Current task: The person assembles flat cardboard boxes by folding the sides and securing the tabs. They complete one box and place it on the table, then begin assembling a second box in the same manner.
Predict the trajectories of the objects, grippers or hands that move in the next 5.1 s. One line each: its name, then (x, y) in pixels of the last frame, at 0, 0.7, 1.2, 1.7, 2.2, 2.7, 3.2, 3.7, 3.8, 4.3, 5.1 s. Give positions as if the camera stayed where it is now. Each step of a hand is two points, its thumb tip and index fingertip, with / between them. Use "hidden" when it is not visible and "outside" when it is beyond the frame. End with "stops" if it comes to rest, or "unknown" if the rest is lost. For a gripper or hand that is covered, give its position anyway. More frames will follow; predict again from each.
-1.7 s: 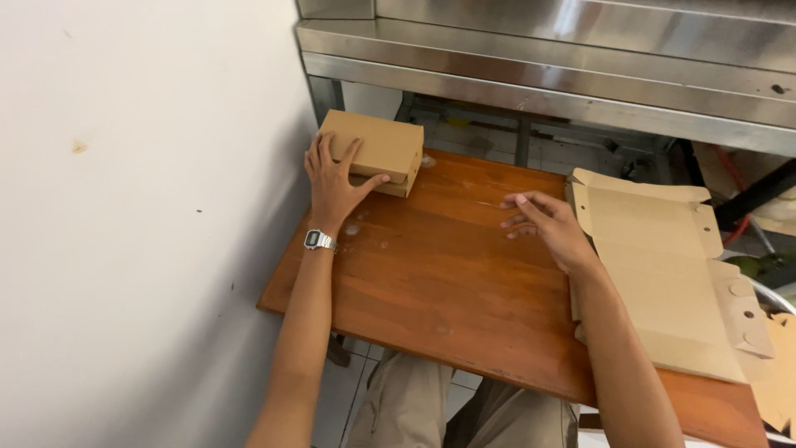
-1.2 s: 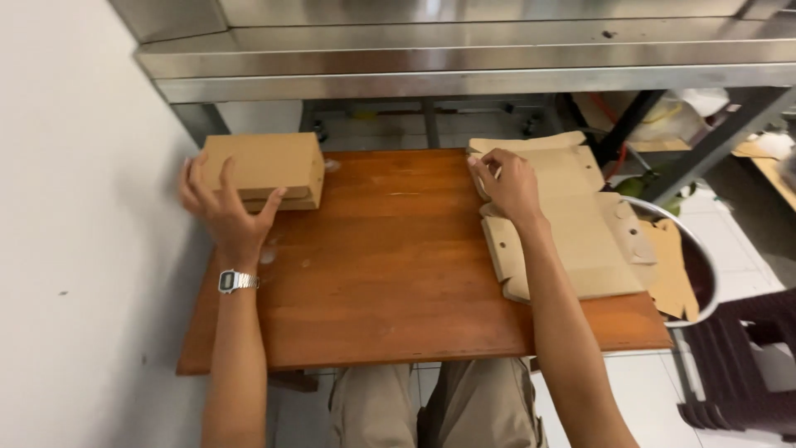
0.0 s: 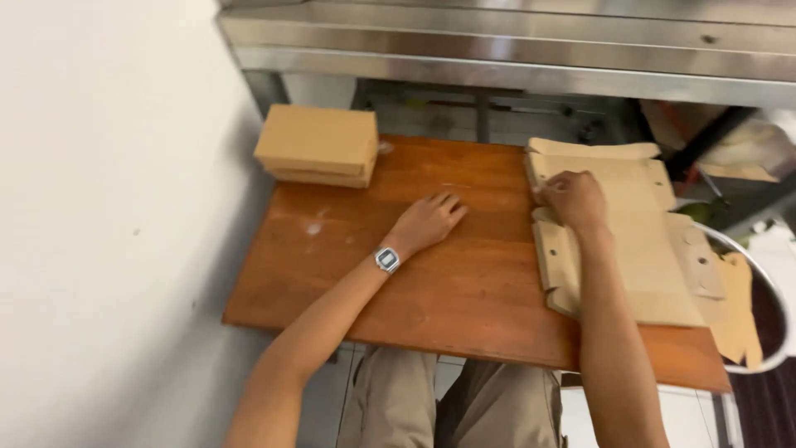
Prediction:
flat die-cut cardboard box blank: (618, 230) (627, 227) (662, 211) (459, 276) (458, 258) (461, 258) (455, 242) (451, 243) (451, 244) (453, 251) (452, 265)
left hand: (452, 216)/(462, 210) (450, 217)/(452, 210) (460, 205)/(466, 205) (404, 164)/(448, 192) (435, 201)/(434, 175) (426, 178)/(404, 157) (410, 164)/(398, 155) (401, 160)/(397, 150) (402, 159)/(399, 140) (415, 159)/(418, 140) (493, 200)/(483, 208)
right hand: (539, 193)/(547, 185) (566, 171)/(576, 179) (675, 148)/(664, 155) (535, 319)/(521, 320) (548, 224)/(575, 188) (536, 190)/(540, 180) (543, 182)/(549, 178) (545, 186)/(546, 179) (545, 187)/(544, 177) (537, 201)/(538, 171) (537, 203)/(521, 194)

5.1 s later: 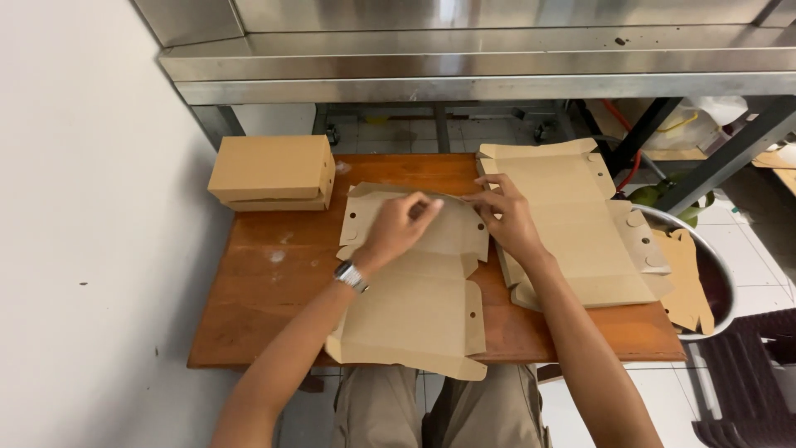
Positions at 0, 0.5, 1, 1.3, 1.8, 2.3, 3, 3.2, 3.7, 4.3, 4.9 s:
flat die-cut cardboard box blank: (410, 274) (415, 266) (442, 233) (424, 232) (422, 227) (423, 220) (418, 225) (416, 226) (416, 225) (466, 225) (417, 288)
left hand: (439, 207)/(433, 216) (472, 209)/(468, 203) (504, 179)/(494, 172) (487, 186)/(483, 182) (478, 193)/(475, 188) (474, 192)/(475, 185) (479, 196)/(480, 183) (484, 200)/(484, 184) (494, 217)/(493, 203) (420, 162)/(402, 156) (420, 217)/(426, 199)
right hand: (483, 205)/(467, 199) (485, 207)/(490, 189) (524, 168)/(524, 167) (499, 183)/(501, 186) (488, 192)/(488, 191) (493, 193)/(492, 192) (480, 205)/(493, 181) (479, 206)/(491, 176) (510, 178)/(499, 179) (564, 176)/(551, 168) (490, 221)/(475, 210)

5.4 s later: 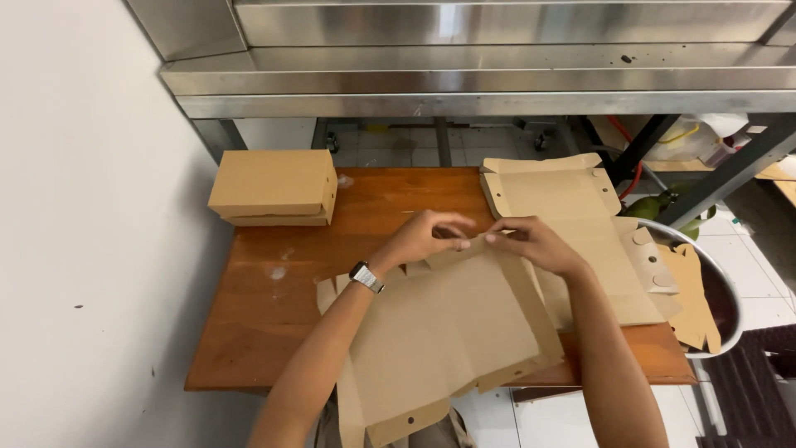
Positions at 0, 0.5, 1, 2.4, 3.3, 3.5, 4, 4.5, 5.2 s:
flat die-cut cardboard box blank: (435, 330) (489, 232) (413, 273) (417, 272) (504, 268) (505, 268) (505, 267) (490, 264) (483, 260)
left hand: (468, 242)/(477, 222) (461, 209)/(455, 218) (479, 358)/(464, 335) (485, 346)/(473, 333) (525, 367)/(522, 361) (526, 368)/(518, 362) (520, 363)/(516, 361) (514, 360)/(506, 354) (506, 351)/(506, 331)
right hand: (486, 241)/(482, 240) (583, 224)/(577, 223) (474, 332)/(471, 299) (493, 326)/(481, 327) (543, 351)/(537, 356) (541, 353)/(534, 358) (540, 354)/(535, 360) (532, 351)/(529, 358) (519, 341)/(517, 349)

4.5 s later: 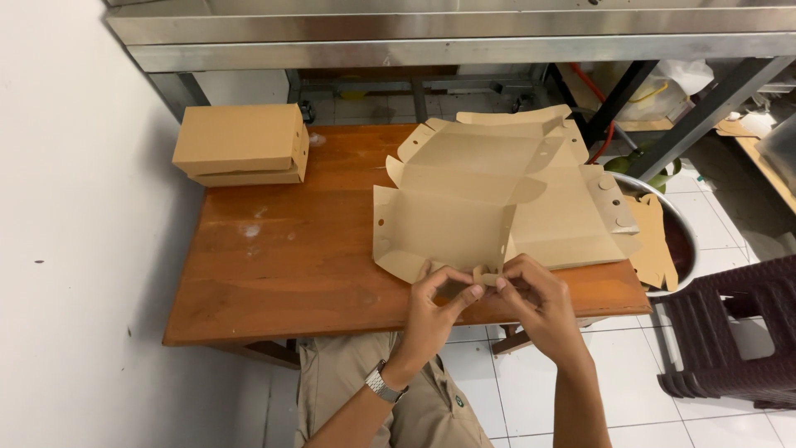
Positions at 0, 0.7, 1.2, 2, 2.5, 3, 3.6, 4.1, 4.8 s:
flat die-cut cardboard box blank: (460, 199) (454, 197) (456, 198) (457, 197) (457, 194) (435, 192) (420, 182) stops
left hand: (483, 285)/(477, 283) (476, 279)/(477, 262) (481, 275)/(486, 254) (485, 277)/(490, 266) (401, 173)/(376, 166) (377, 188)/(383, 166) (373, 186)/(369, 158) (358, 154)/(371, 151) (359, 163)/(357, 157)
right hand: (501, 279)/(499, 287) (490, 271)/(487, 280) (490, 269)/(486, 267) (487, 277)/(486, 280) (490, 218)/(527, 209) (478, 217)/(513, 199) (472, 206)/(476, 179) (478, 202)/(471, 178) (479, 188)/(475, 181)

